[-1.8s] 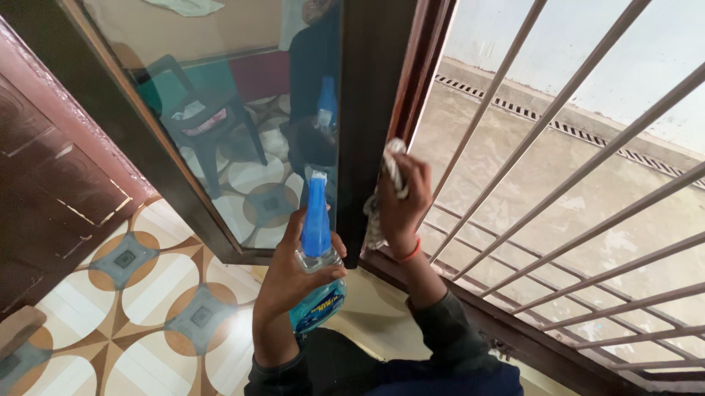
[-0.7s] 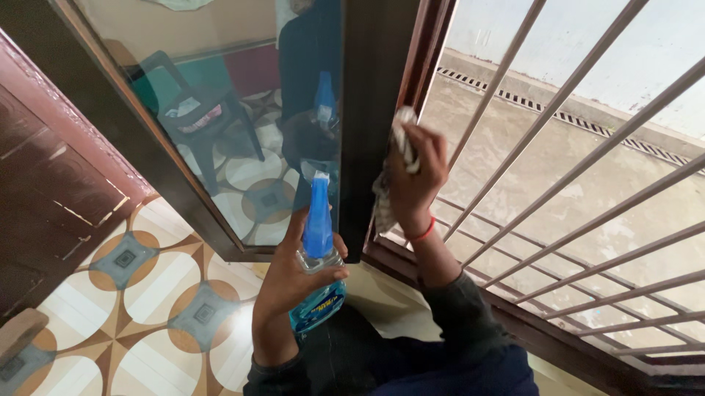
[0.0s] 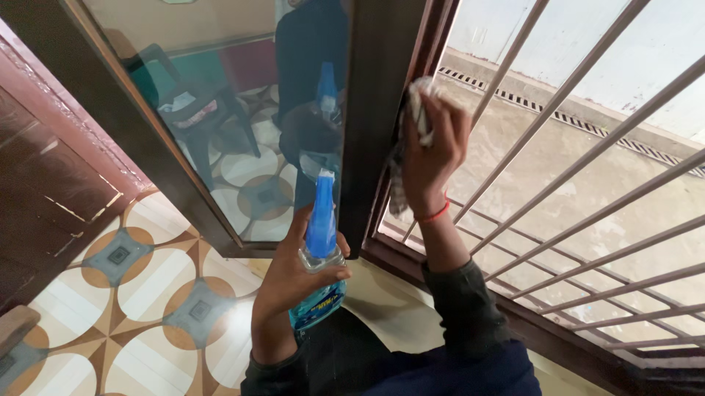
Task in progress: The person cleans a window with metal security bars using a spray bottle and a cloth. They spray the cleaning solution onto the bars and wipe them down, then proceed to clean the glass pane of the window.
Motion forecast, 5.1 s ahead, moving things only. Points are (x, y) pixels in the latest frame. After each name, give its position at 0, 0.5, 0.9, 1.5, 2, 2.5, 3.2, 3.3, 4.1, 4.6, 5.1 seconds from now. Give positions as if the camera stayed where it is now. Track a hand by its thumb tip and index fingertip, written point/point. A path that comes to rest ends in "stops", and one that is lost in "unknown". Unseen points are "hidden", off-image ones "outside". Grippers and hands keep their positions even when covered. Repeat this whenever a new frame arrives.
spray bottle with blue nozzle: (321, 260) (355, 258) (369, 258) (375, 261) (372, 261) (370, 262) (370, 264) (370, 264) (371, 268) (381, 269) (392, 271)
white striped cloth: (411, 126) (396, 192) (469, 136) (431, 203) (461, 117) (434, 171) (482, 169) (465, 191) (492, 154) (456, 209) (489, 149)
left hand: (353, 275)/(328, 201) (385, 275)/(371, 204) (399, 280)/(387, 204) (403, 281)/(395, 210) (400, 280)/(392, 207) (396, 284)/(393, 211) (396, 286)/(394, 213) (396, 286)/(396, 215) (397, 291)/(396, 213) (406, 295)/(408, 218) (418, 299)/(422, 220)
right hand: (413, 111)/(426, 92) (388, 179)/(398, 161) (459, 112)/(505, 90) (429, 168)/(449, 156) (450, 81)/(494, 70) (415, 172)/(458, 153) (480, 150)/(507, 144) (465, 174)/(487, 168) (500, 135)/(519, 124) (455, 197)/(467, 191) (494, 135)/(515, 119)

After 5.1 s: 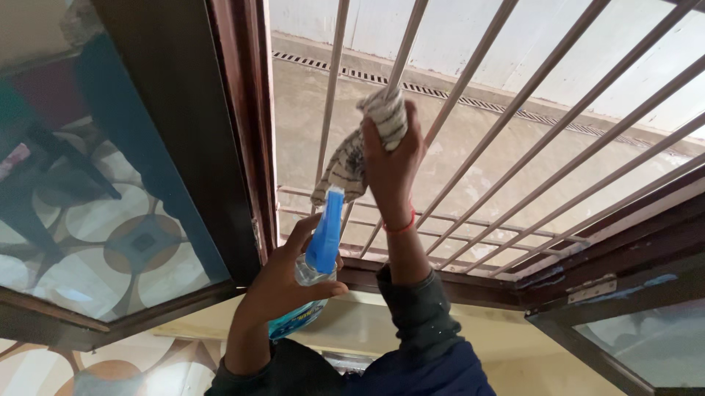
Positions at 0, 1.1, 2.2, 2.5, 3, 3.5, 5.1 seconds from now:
spray bottle with blue nozzle: (314, 274) (295, 278) (312, 280) (334, 297) (330, 266) (332, 247) (370, 229)
white striped cloth: (369, 134) (336, 120) (375, 136) (343, 207) (425, 151) (391, 203) (398, 256)
left hand: (346, 291)/(327, 214) (327, 292)/(308, 218) (343, 298)/(328, 221) (359, 330)/(369, 251) (355, 288)/(347, 215) (362, 259)/(344, 192) outside
right hand: (370, 120)/(384, 103) (329, 112)/(358, 87) (365, 124)/(390, 108) (336, 203)/(356, 185) (408, 136)/(439, 125) (379, 198)/(394, 185) (375, 245)/(382, 211)

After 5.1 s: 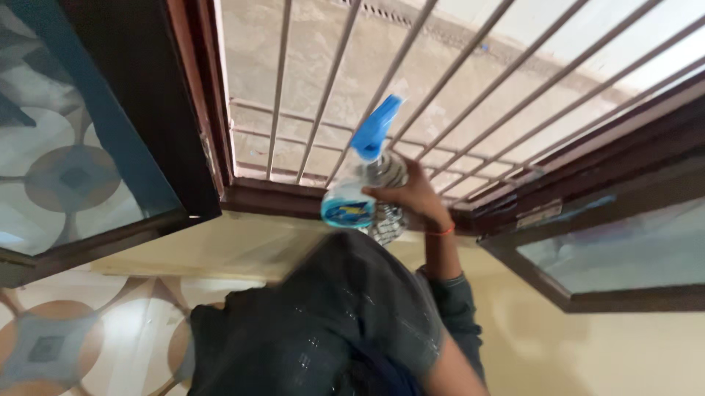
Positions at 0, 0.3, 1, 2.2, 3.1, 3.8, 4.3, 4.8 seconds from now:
spray bottle with blue nozzle: (360, 176) (345, 187) (346, 186) (322, 210) (317, 212) (322, 214) (321, 214) (324, 223)
white striped cloth: (388, 204) (370, 213) (370, 217) (389, 109) (383, 131) (410, 72) (377, 130) (400, 95)
left hand: (469, 394)/(487, 378) (419, 392)/outside (366, 201)/(351, 166) (349, 227)/(343, 165) (347, 226)/(334, 166) (349, 223)/(336, 162) (348, 227)/(339, 168) (352, 239)/(345, 178)
right hand: (366, 192)/(372, 159) (352, 203)/(353, 171) (356, 209)/(353, 179) (357, 116)/(381, 92) (375, 129)/(385, 114) (403, 74)/(411, 59) (371, 135)/(375, 109) (396, 97)/(407, 79)

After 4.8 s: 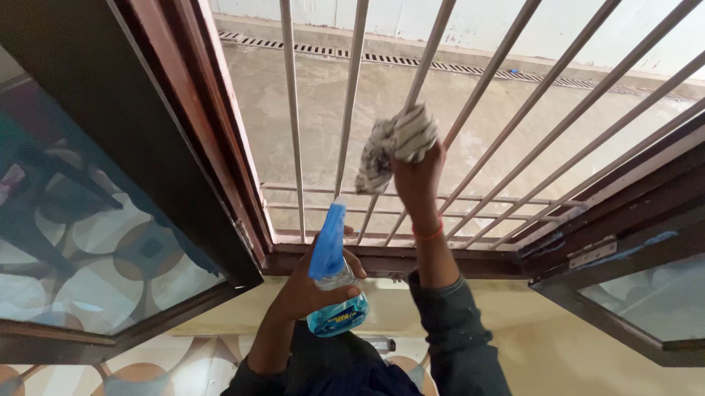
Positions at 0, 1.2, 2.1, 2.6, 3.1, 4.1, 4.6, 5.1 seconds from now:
spray bottle with blue nozzle: (332, 279) (329, 278) (311, 291) (309, 294) (309, 294) (322, 292) (291, 278) (282, 282)
white striped cloth: (398, 141) (436, 153) (404, 183) (358, 215) (344, 201) (347, 187) (348, 206) (319, 191)
left hand: (360, 294)/(351, 230) (356, 290)/(344, 227) (337, 301)/(319, 240) (335, 306)/(321, 245) (339, 305)/(321, 243) (351, 295)/(323, 242) (316, 291)/(309, 233) (307, 296)/(302, 233)
right hand: (394, 142)/(402, 125) (427, 156)/(440, 141) (403, 175)/(419, 151) (353, 213)/(369, 197) (347, 195)/(348, 177) (342, 186)/(358, 167) (345, 206)/(357, 189) (310, 186)/(328, 169)

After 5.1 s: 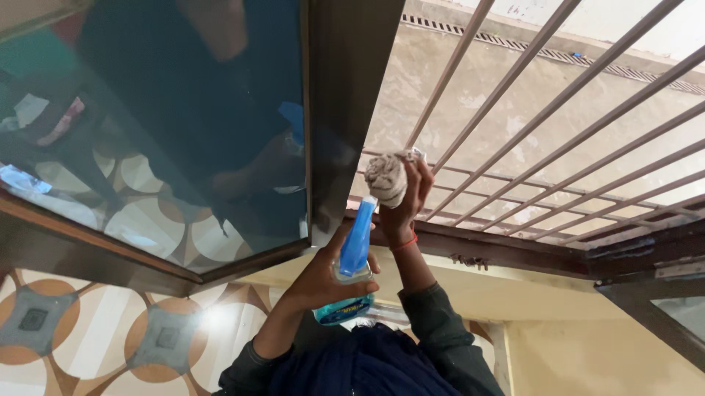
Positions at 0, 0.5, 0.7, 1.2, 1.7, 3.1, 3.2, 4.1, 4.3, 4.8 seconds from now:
spray bottle with blue nozzle: (350, 271) (357, 269) (354, 268) (348, 280) (354, 278) (332, 278) (332, 278) (325, 280) (324, 284) (319, 289)
white striped cloth: (388, 178) (403, 182) (424, 144) (393, 134) (411, 127) (425, 131) (415, 143) (369, 210) (382, 186) (411, 82)
brown-framed glass window sash: (187, 137) (187, 137) (187, 137) (190, 163) (193, 151) (215, 137) (214, 137) (245, 124) stops
left hand: (377, 289)/(372, 223) (387, 279)/(363, 213) (384, 274)/(356, 219) (381, 284)/(345, 224) (387, 290)/(361, 222) (365, 296)/(348, 222) (364, 295)/(349, 226) (357, 296)/(339, 222) (356, 300)/(336, 223) (348, 303)/(331, 239)
right hand: (377, 171)/(402, 156) (390, 180)/(417, 158) (435, 142)/(455, 110) (366, 136)/(400, 109) (385, 134)/(415, 112) (393, 141)/(431, 117) (388, 150)/(410, 127) (356, 200)/(375, 185) (362, 177)/(389, 159) (378, 61)/(434, 42)

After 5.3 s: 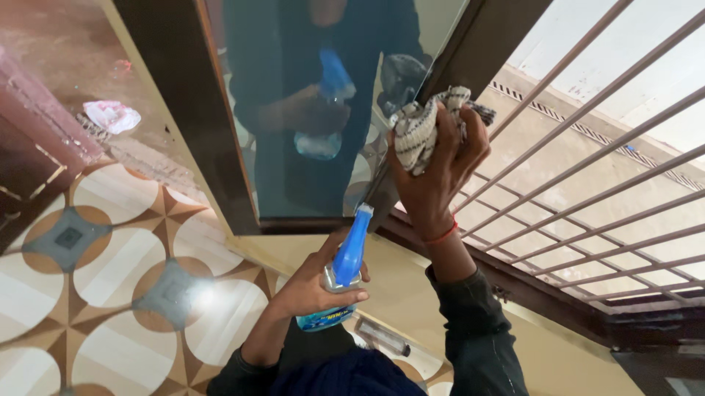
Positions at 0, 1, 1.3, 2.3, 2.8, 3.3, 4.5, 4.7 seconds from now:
spray bottle with blue nozzle: (339, 279) (365, 298) (365, 298) (334, 293) (348, 289) (340, 287) stops
white striped cloth: (425, 129) (471, 101) (524, 82) (452, 129) (413, 155) (489, 69) (468, 66) (425, 124)
brown-framed glass window sash: (319, 110) (367, 106) (396, 103) (369, 124) (352, 137) (361, 130) (352, 120) (347, 119)
left hand: (366, 300)/(361, 228) (396, 318)/(381, 245) (396, 320)/(382, 244) (362, 315)/(352, 241) (373, 318)/(370, 240) (366, 313)/(364, 237) (361, 312)/(354, 237) (363, 313)/(356, 234)
right hand: (396, 134)/(439, 106) (454, 101)/(491, 88) (500, 88)/(546, 69) unknown

